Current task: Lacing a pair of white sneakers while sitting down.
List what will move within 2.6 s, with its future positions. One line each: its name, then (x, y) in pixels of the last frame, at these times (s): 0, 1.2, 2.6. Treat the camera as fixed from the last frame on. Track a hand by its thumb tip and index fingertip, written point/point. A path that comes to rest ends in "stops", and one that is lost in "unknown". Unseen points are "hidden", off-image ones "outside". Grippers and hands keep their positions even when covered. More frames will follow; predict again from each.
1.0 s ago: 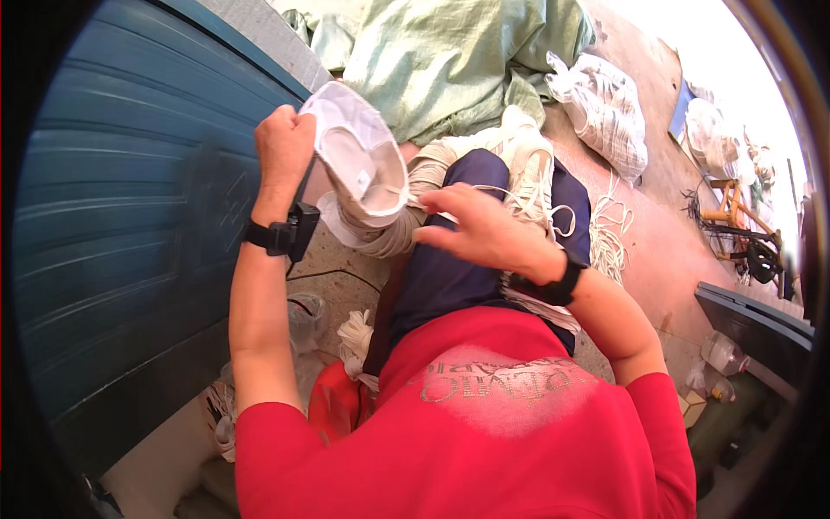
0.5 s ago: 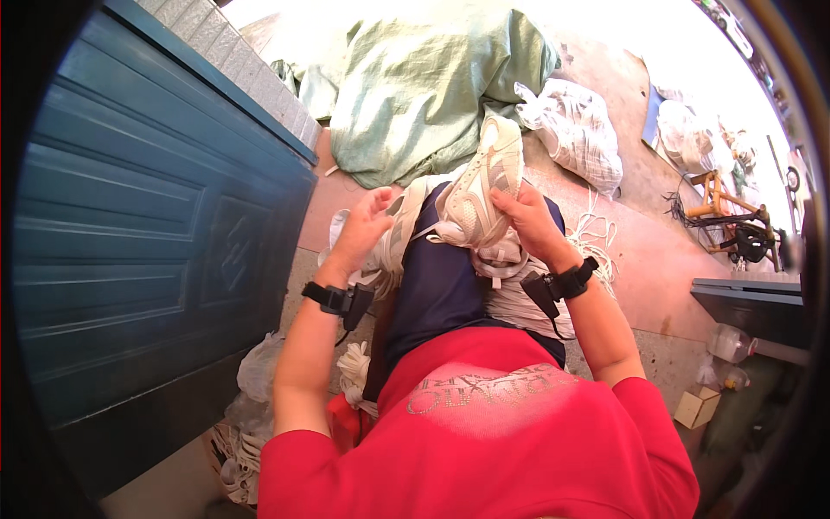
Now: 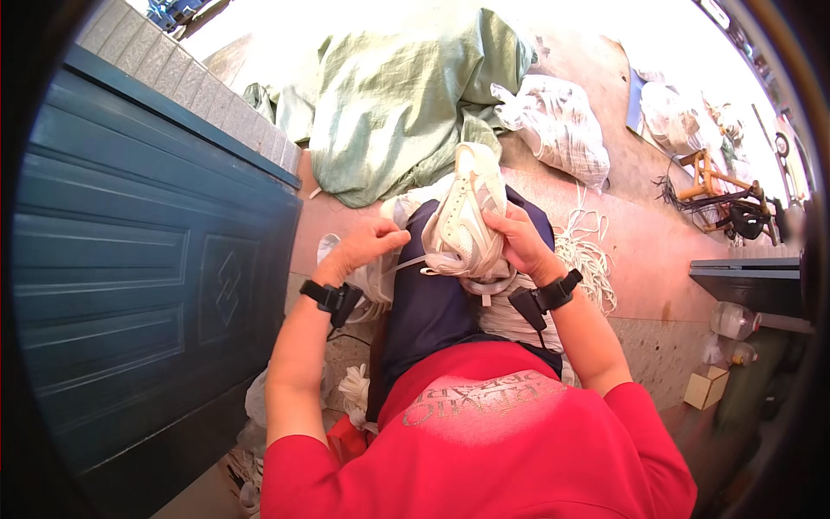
white sneaker upper: (464, 218) (410, 218) (495, 254)
left hand: (400, 228)/(395, 240) (388, 142)/(374, 152) (477, 266)/(458, 253)
right hand: (484, 210)/(468, 201) (428, 225)/(414, 217) (514, 253)/(504, 255)

